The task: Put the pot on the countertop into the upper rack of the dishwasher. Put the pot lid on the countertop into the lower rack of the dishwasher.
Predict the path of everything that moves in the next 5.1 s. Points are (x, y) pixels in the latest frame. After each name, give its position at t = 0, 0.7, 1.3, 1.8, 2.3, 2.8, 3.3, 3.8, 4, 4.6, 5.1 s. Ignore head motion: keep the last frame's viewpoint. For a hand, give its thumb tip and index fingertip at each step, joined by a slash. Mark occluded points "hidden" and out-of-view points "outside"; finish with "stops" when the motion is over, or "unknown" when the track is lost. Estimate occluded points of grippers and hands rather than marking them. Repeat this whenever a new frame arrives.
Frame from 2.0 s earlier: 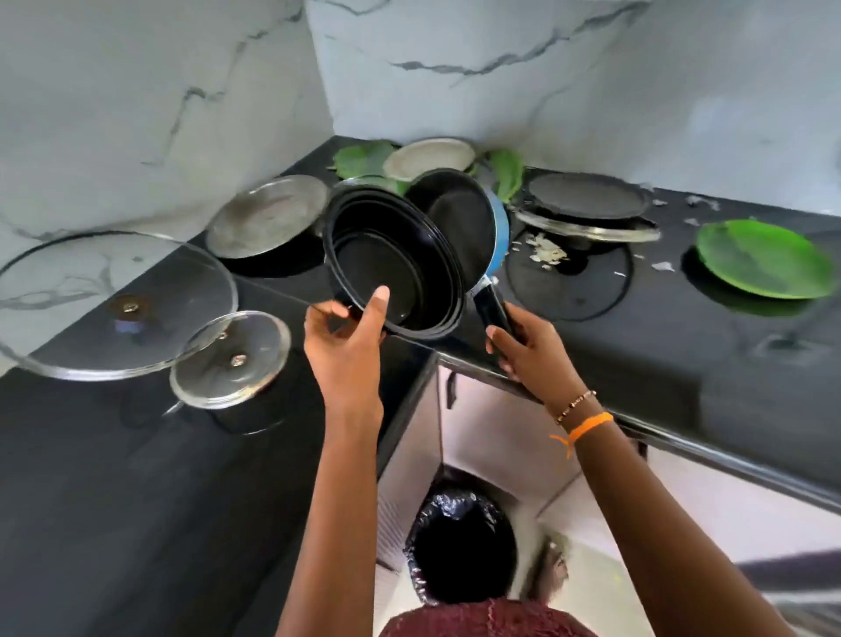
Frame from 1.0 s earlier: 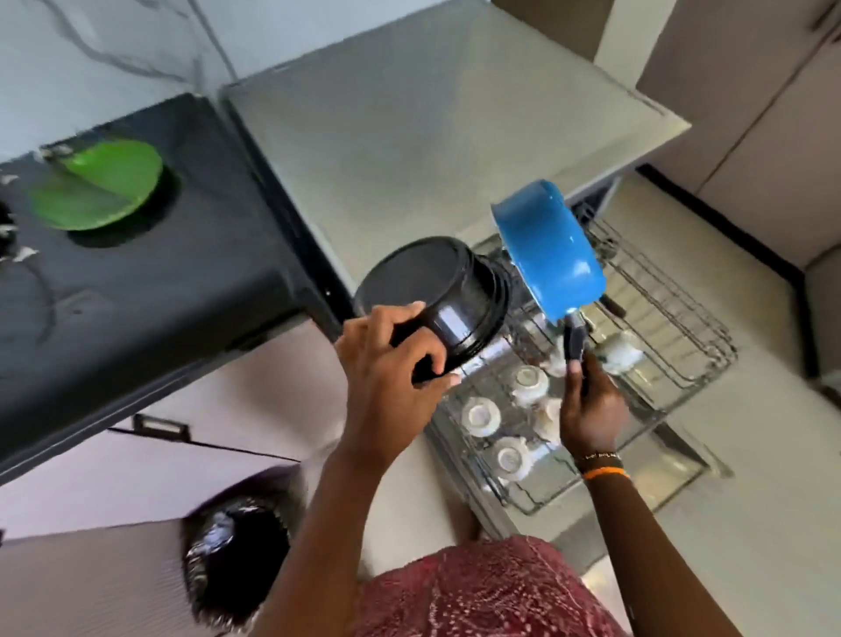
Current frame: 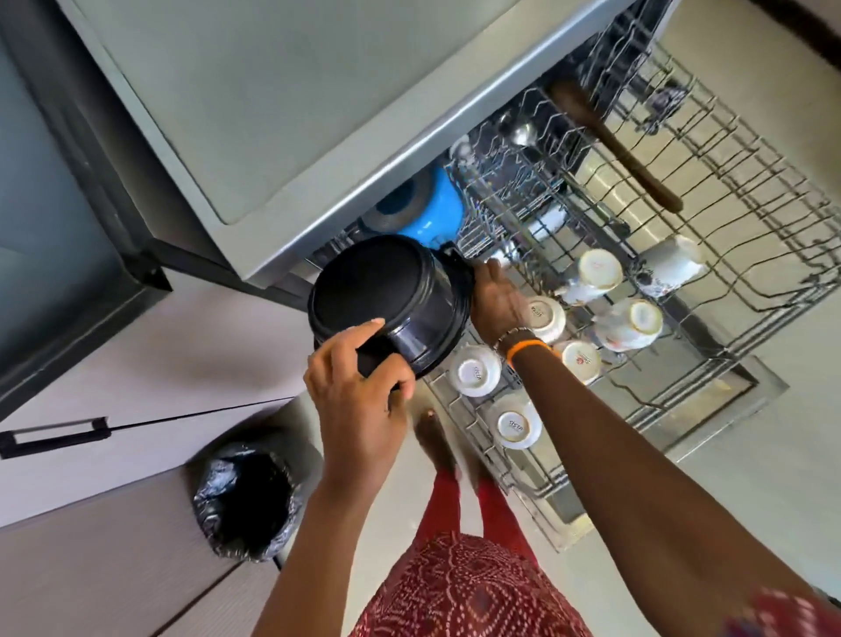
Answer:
black pot: (389, 302) (461, 249) (528, 190) (536, 199) (548, 204) (548, 204) (548, 204) hidden hidden hidden hidden
upper dishwasher rack: (591, 256) (591, 256) (591, 256) (591, 256) (591, 256) (542, 258) (513, 224) (478, 185) (473, 185) (487, 169) (430, 209)
left hand: (393, 377)/(406, 390) (454, 321)/(461, 333) (486, 293)/(509, 280) (516, 283)/(526, 241) (625, 449)/(622, 429) (590, 452)/(613, 425) (538, 388)/(560, 370) (440, 284)/(464, 270) (430, 264)/(451, 255) (416, 227)/(432, 218) (446, 304)/(459, 296)
right hand: (469, 284)/(472, 262) (548, 248)/(511, 255) (574, 215)/(570, 190) (598, 212)/(601, 206) (745, 370)/(753, 356) (711, 363)/(698, 364) (651, 297)/(643, 301) (556, 200)/(553, 204) (539, 186)/(536, 183) (522, 141)/(515, 141) (474, 251)/(462, 226)

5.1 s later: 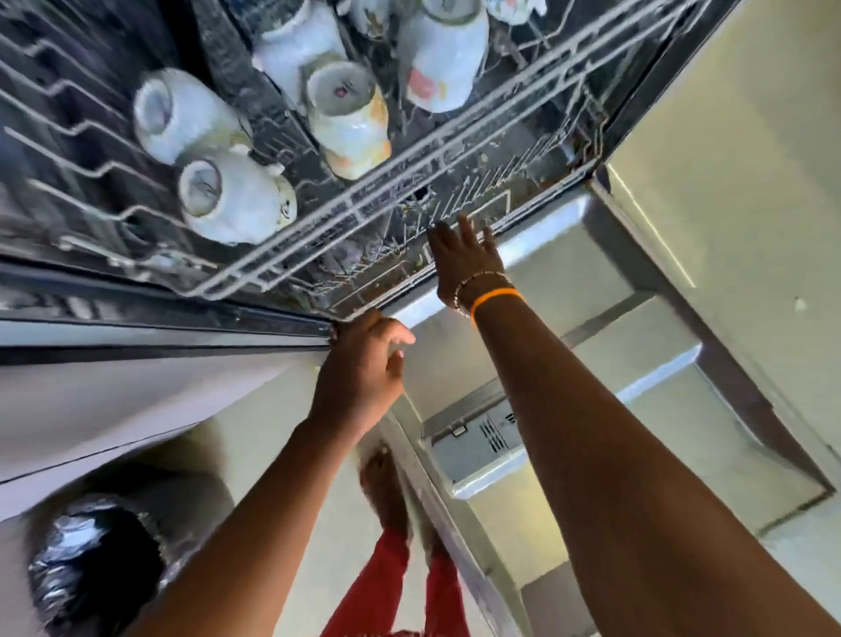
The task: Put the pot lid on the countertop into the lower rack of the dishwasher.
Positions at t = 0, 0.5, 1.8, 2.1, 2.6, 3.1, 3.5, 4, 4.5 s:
lower dishwasher rack: (453, 217) (482, 267) (569, 397) stops
left hand: (387, 355)/(410, 342) (452, 416)/(453, 375) (168, 632)/(172, 622) outside unknown
right hand: (446, 263)/(433, 220) (508, 372)/(520, 376) (292, 536)/(277, 526) outside unknown

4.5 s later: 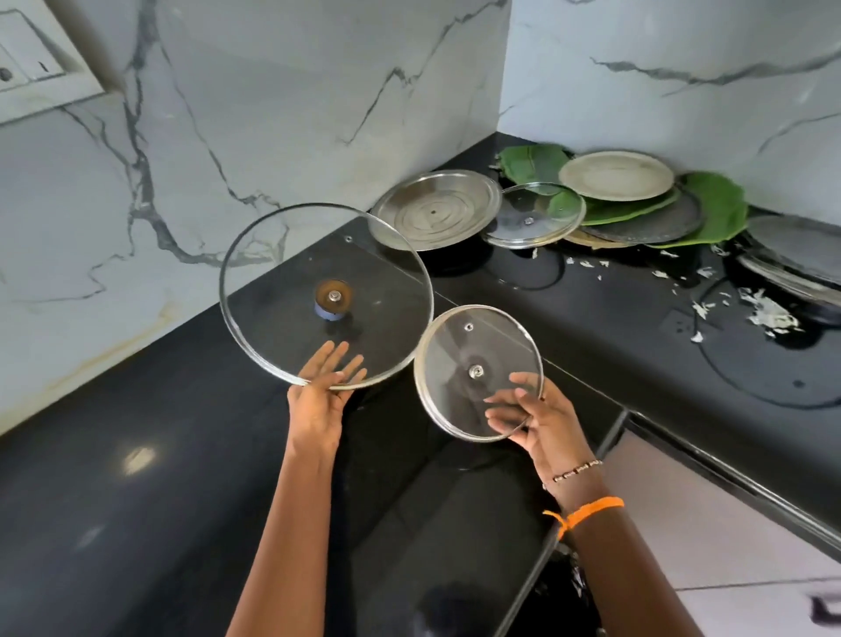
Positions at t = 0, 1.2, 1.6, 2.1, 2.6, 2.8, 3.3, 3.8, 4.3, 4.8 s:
large glass lid: (327, 297) outside outside outside outside outside outside outside hidden hidden
smallest glass lid: (478, 373) hidden hidden outside outside outside outside outside outside outside
left hand: (344, 378)/(335, 346) outside outside outside outside outside outside outside outside outside

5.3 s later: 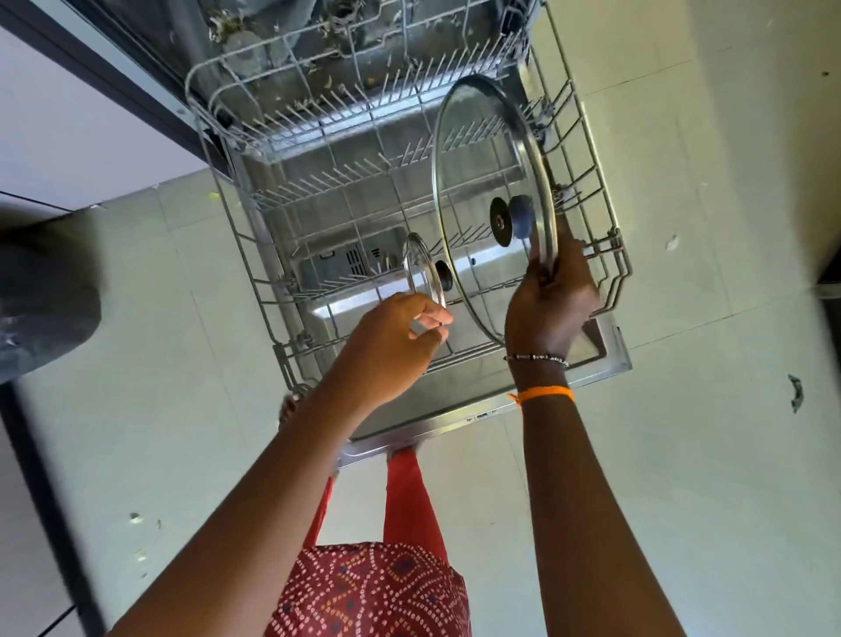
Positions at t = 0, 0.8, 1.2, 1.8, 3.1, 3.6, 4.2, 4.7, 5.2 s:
large glass lid: (495, 213) (469, 225) (463, 224) (471, 234) stops
left hand: (444, 321)/(456, 313) (420, 306)/(434, 294) (381, 301)/(396, 285) outside unknown
right hand: (536, 259)/(546, 222) (504, 289)/(519, 257) (495, 292)/(512, 246) outside unknown

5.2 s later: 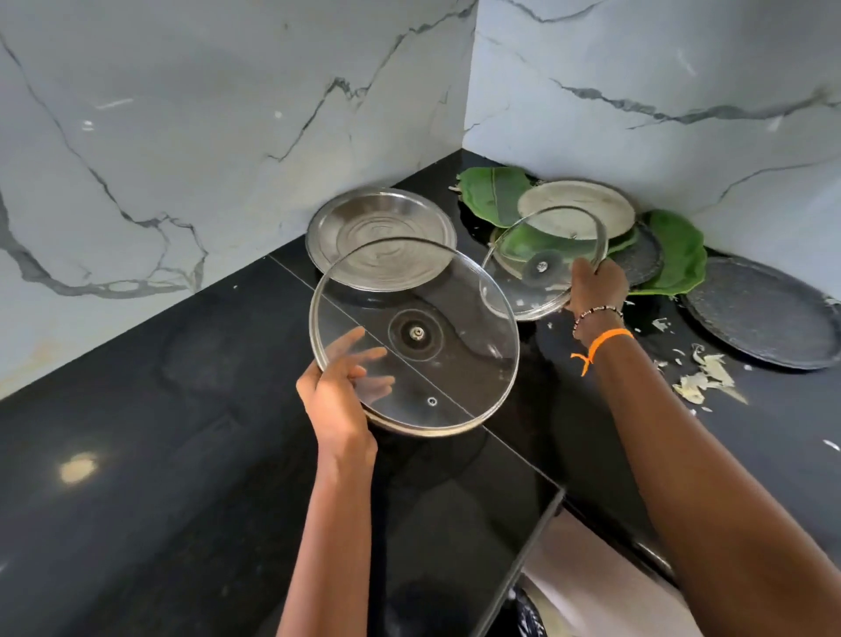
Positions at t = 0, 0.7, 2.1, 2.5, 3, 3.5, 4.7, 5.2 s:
medium glass lid: (415, 336) outside hidden hidden hidden hidden hidden outside
small glass lid with wide black knob: (544, 264) outside hidden hidden outside outside outside outside
left hand: (353, 372)/(374, 337) outside unknown
right hand: (582, 263)/(580, 276) outside unknown

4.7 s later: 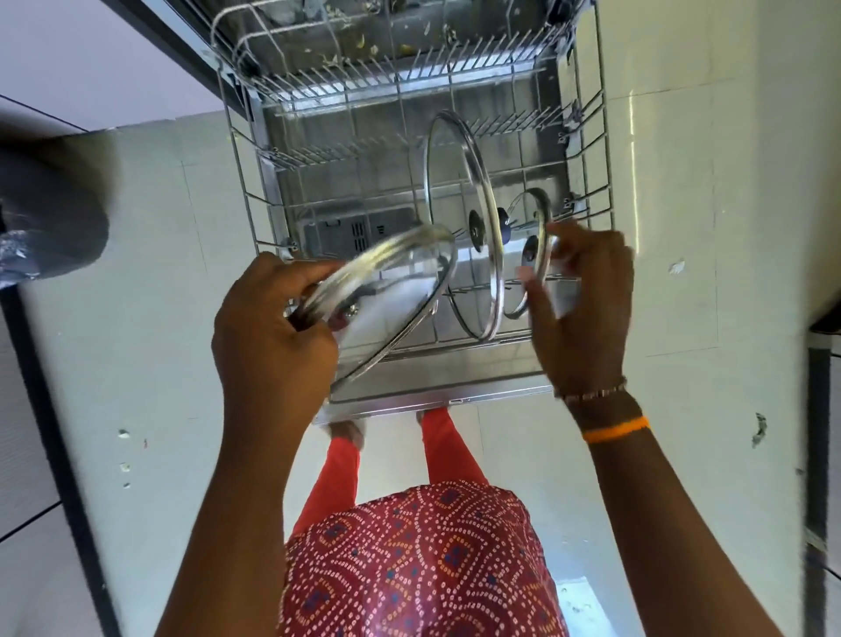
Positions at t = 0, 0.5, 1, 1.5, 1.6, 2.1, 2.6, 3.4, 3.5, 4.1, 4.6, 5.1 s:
medium glass lid: (381, 302) (321, 340) (386, 286) (364, 269) (357, 276) (365, 292) (364, 276) (364, 286) (359, 284) (357, 281) (357, 289) (367, 282)
left hand: (321, 310)/(332, 258) (291, 317)/(294, 284) (267, 349)/(275, 329) (279, 346)/(289, 326) (276, 346)/(288, 325) (268, 342)/(281, 324) (276, 340)/(290, 325) (304, 336)/(319, 323) (310, 337)/(324, 323) (313, 327)/(329, 314) (302, 333)/(317, 321) (306, 321)/(323, 310)
right hand: (526, 253)/(552, 221) (369, 358)/(372, 337) (407, 298)/(427, 267) (378, 275)/(393, 236) (369, 280)/(386, 233) (377, 298)/(401, 259) (375, 276)/(393, 234) (374, 309)/(387, 255) (366, 315)/(380, 262) (361, 318)/(375, 270) (360, 315)/(379, 269) (377, 298)/(391, 246)

